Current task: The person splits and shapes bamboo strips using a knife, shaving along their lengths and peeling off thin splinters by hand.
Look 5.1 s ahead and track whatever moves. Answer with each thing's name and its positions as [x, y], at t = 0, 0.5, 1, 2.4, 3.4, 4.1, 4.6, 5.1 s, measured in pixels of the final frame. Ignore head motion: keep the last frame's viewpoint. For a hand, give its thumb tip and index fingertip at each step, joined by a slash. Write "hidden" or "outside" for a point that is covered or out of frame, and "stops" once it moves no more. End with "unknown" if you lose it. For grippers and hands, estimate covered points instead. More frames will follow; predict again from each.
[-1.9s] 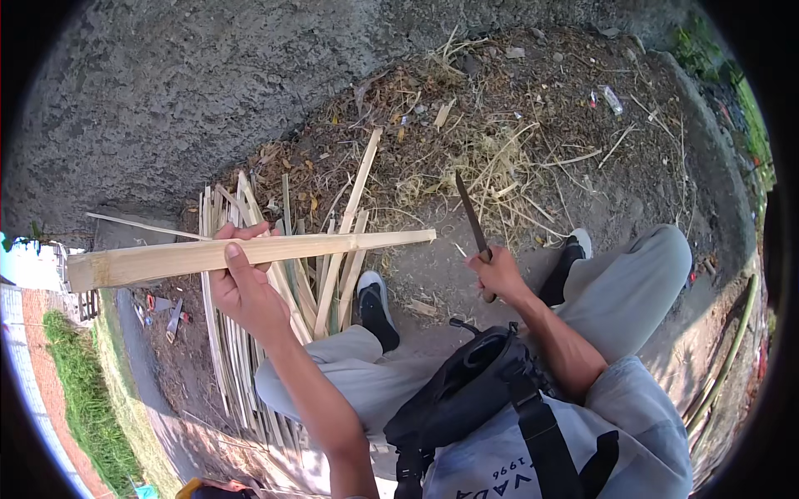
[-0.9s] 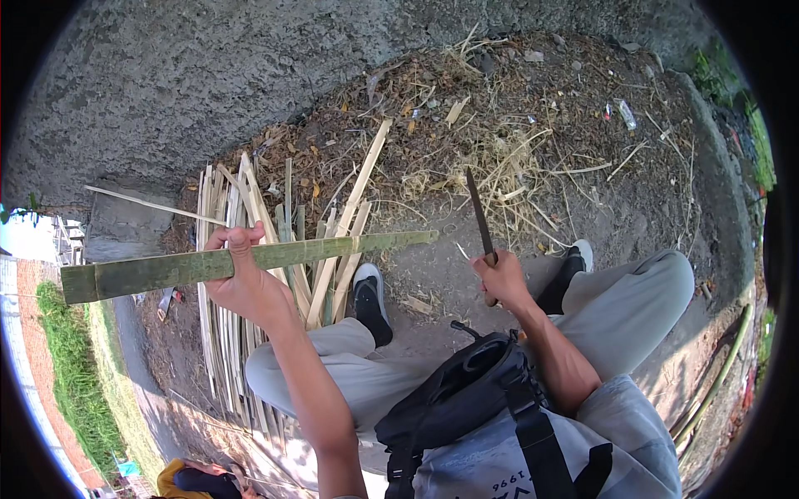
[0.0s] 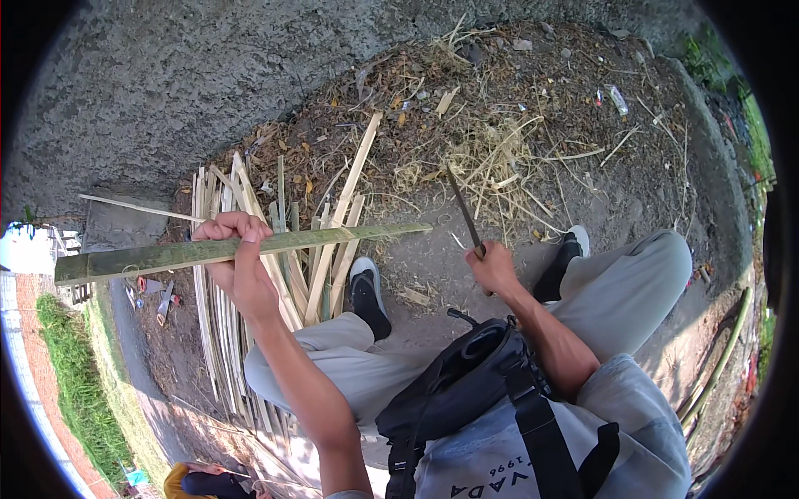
long flat bamboo strip: [265, 246] [267, 247] [293, 251] [297, 258] [278, 291] [278, 287] [266, 303] [264, 301]
long dark knife with wooden handle: [471, 226] [446, 242] [438, 223] [380, 242] [397, 232] [404, 241] [377, 243] [373, 243]
left hand: [236, 221]/[222, 226] [255, 220]/[227, 228] [202, 240]/[244, 249] [204, 297]/[245, 254] [227, 321]/[297, 287] [231, 317]/[295, 278] [218, 336]/[275, 297] [216, 331]/[282, 295]
right hand: [469, 252]/[479, 257] [467, 265]/[476, 260] [449, 248]/[460, 254] [414, 266]/[418, 271] [420, 256]/[417, 273] [418, 257]/[422, 275] [407, 266]/[416, 286] [401, 262]/[411, 280]

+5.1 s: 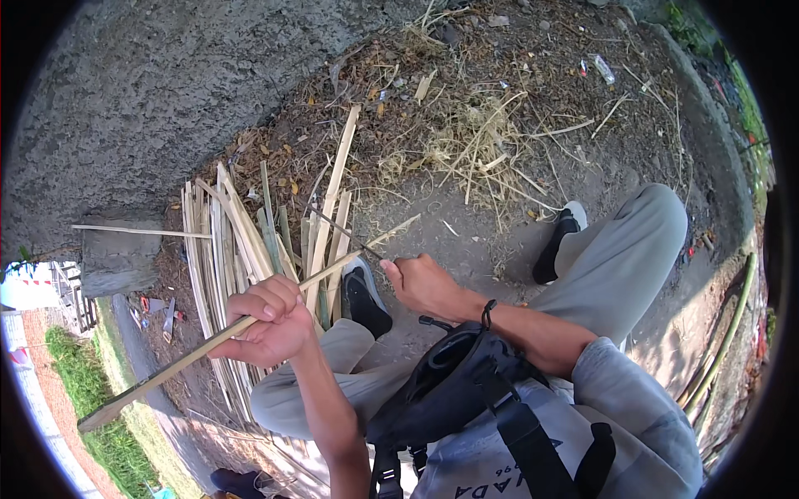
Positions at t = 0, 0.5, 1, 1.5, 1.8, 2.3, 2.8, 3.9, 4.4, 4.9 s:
long flat bamboo strip: [250, 321] [259, 326] [266, 328] [262, 331] [273, 334] [270, 329] [259, 326] [253, 333] [251, 327] [245, 319]
long dark knife with wooden handle: [361, 245] [356, 267] [358, 247] [376, 242] [384, 236] [390, 232] [385, 236] [405, 234] [386, 251] [377, 259]
left hand: [207, 356]/[266, 313] [219, 355]/[278, 317] [224, 364]/[283, 315] [220, 366]/[276, 318] [230, 368]/[290, 320] [229, 370]/[293, 319] [216, 360]/[273, 314] [216, 366]/[267, 324] [211, 363]/[270, 320] [197, 354]/[250, 310]
right hand: [391, 261]/[404, 277] [370, 269]/[387, 280] [381, 265]/[397, 281] [395, 260]/[408, 278] [399, 254]/[413, 272] [412, 253]/[423, 276] [406, 257]/[419, 276] [417, 250]/[430, 263] [401, 264]/[411, 276] [403, 269]/[411, 277]

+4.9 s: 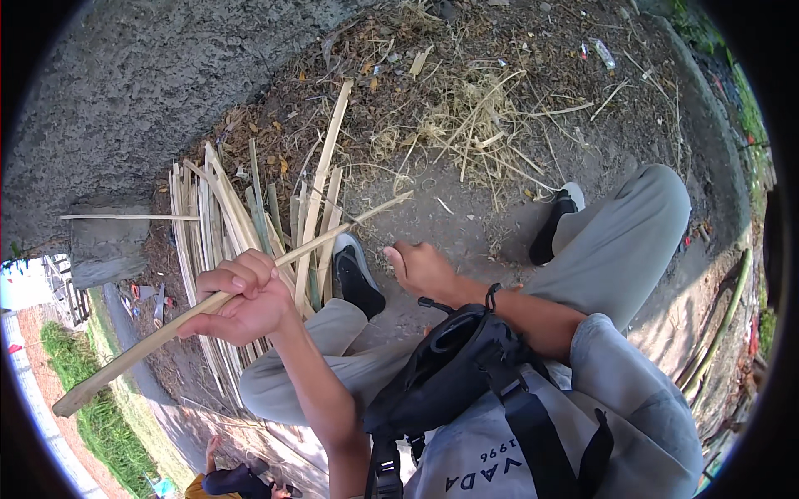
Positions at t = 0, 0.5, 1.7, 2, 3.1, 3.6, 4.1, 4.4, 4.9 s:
long flat bamboo strip: [228, 296] [225, 288] [231, 283] [222, 278] [245, 274] [230, 264] [249, 307] [237, 308] [258, 324]
long dark knife with wooden handle: [370, 235] [427, 221] [431, 213] [445, 224] [460, 186] [375, 203] [355, 223] [344, 224] [357, 210]
left hand: [179, 335]/[234, 286] [181, 327]/[234, 280] [184, 315]/[237, 271] [173, 307]/[216, 260] [154, 330]/[196, 285] [187, 284]/[244, 242] [201, 334]/[253, 286] [190, 332]/[237, 296] [219, 363]/[280, 306]
right hand: [396, 244]/[405, 253] [432, 234]/[443, 247] [442, 227]/[449, 249] [457, 235]/[467, 247] [462, 196]/[477, 210] [405, 223]/[415, 241] [392, 235]/[408, 253] [370, 231]/[390, 250] [389, 229]/[406, 254]

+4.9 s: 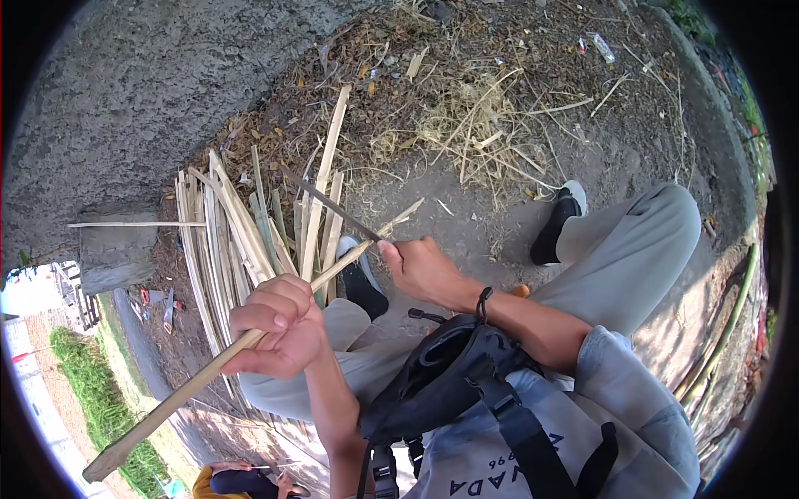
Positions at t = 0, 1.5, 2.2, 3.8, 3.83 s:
long flat bamboo strip: [256, 334] [264, 343] [270, 345] [268, 344] [262, 347]
long dark knife with wooden handle: [353, 223] [366, 233] [364, 234] [407, 219] [398, 222]
left hand: [221, 369]/[275, 318] [235, 377]/[288, 329] [243, 384]/[298, 330] [238, 378]/[294, 332] [233, 380]/[286, 332]
right hand: [384, 240]/[403, 263] [385, 253]/[404, 271] [398, 250]/[416, 267] [425, 241]/[439, 254] [418, 243]/[432, 257]

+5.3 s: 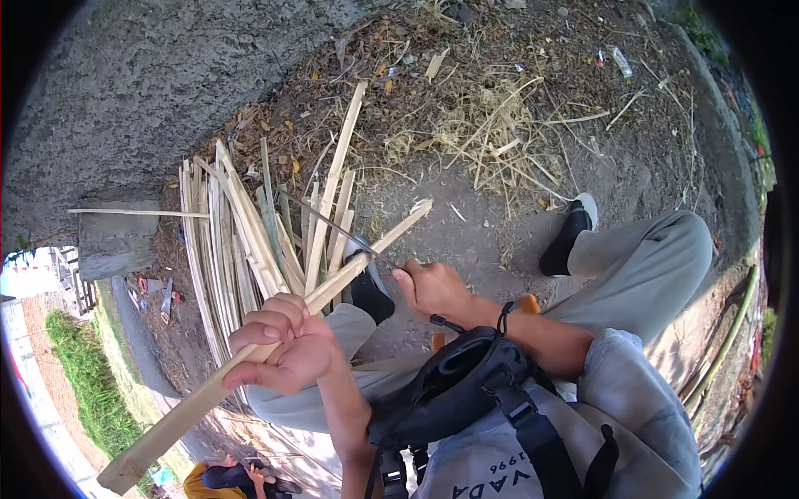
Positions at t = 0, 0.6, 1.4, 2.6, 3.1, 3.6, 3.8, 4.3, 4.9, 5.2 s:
long flat bamboo strip: [265, 348] [292, 292] [289, 292] [289, 285] [283, 282] [349, 249] [365, 244] [353, 260] [345, 281] [348, 274]
long dark knife with wooden handle: [355, 241] [402, 229] [381, 242] [437, 222] [469, 188] [611, 139] [613, 158] [574, 120] [538, 116] [589, 133]
left hand: [227, 380]/[270, 333] [209, 360]/[254, 316] [198, 353]/[245, 310] [202, 342]/[247, 300] [165, 363]/[186, 333] [184, 331]/[197, 315] [195, 322]/[209, 305] [183, 345]/[194, 333] [178, 369]/[188, 354] [182, 357]/[192, 346]
right hand: [403, 263]/[418, 273] [418, 248]/[431, 263] [417, 258]/[425, 267] [451, 238]/[459, 255] [471, 207]/[473, 230] [564, 144]/[573, 156] [568, 148]/[574, 158] [543, 152]/[553, 158] [531, 165]/[540, 169] [545, 146]/[562, 152]

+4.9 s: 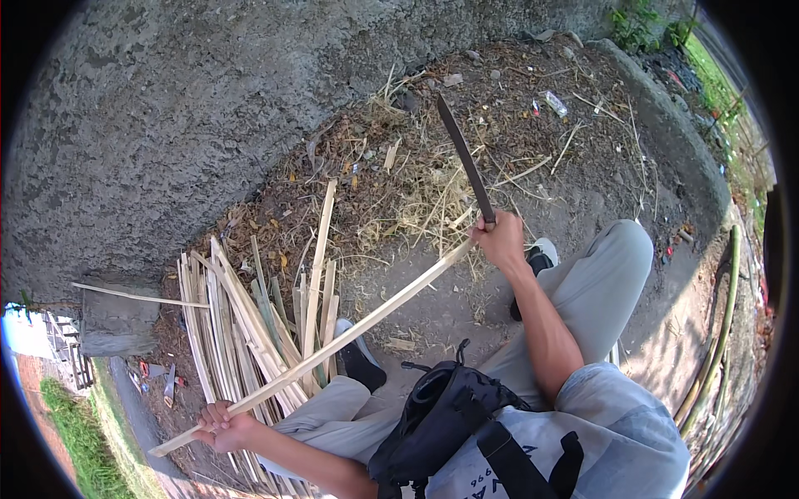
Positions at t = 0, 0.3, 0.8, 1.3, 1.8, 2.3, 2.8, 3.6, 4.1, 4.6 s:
long flat bamboo strip: [332, 347] [334, 341] [324, 336] [332, 322] [328, 324] [332, 326] [308, 324] [318, 329] stops
long dark knife with wooden handle: [476, 183] [522, 184] [529, 203] [490, 194] [496, 195] [497, 196] [523, 201] [484, 203] [480, 204] [508, 214]
right hand: [477, 227]/[485, 229] [486, 207]/[501, 209] [505, 195]/[503, 196] [468, 207]/[468, 214] [466, 211]/[477, 215] [472, 217]/[479, 215] [499, 201]/[503, 204] [453, 223]/[468, 222] [448, 231]/[465, 228] [473, 211]/[482, 216]

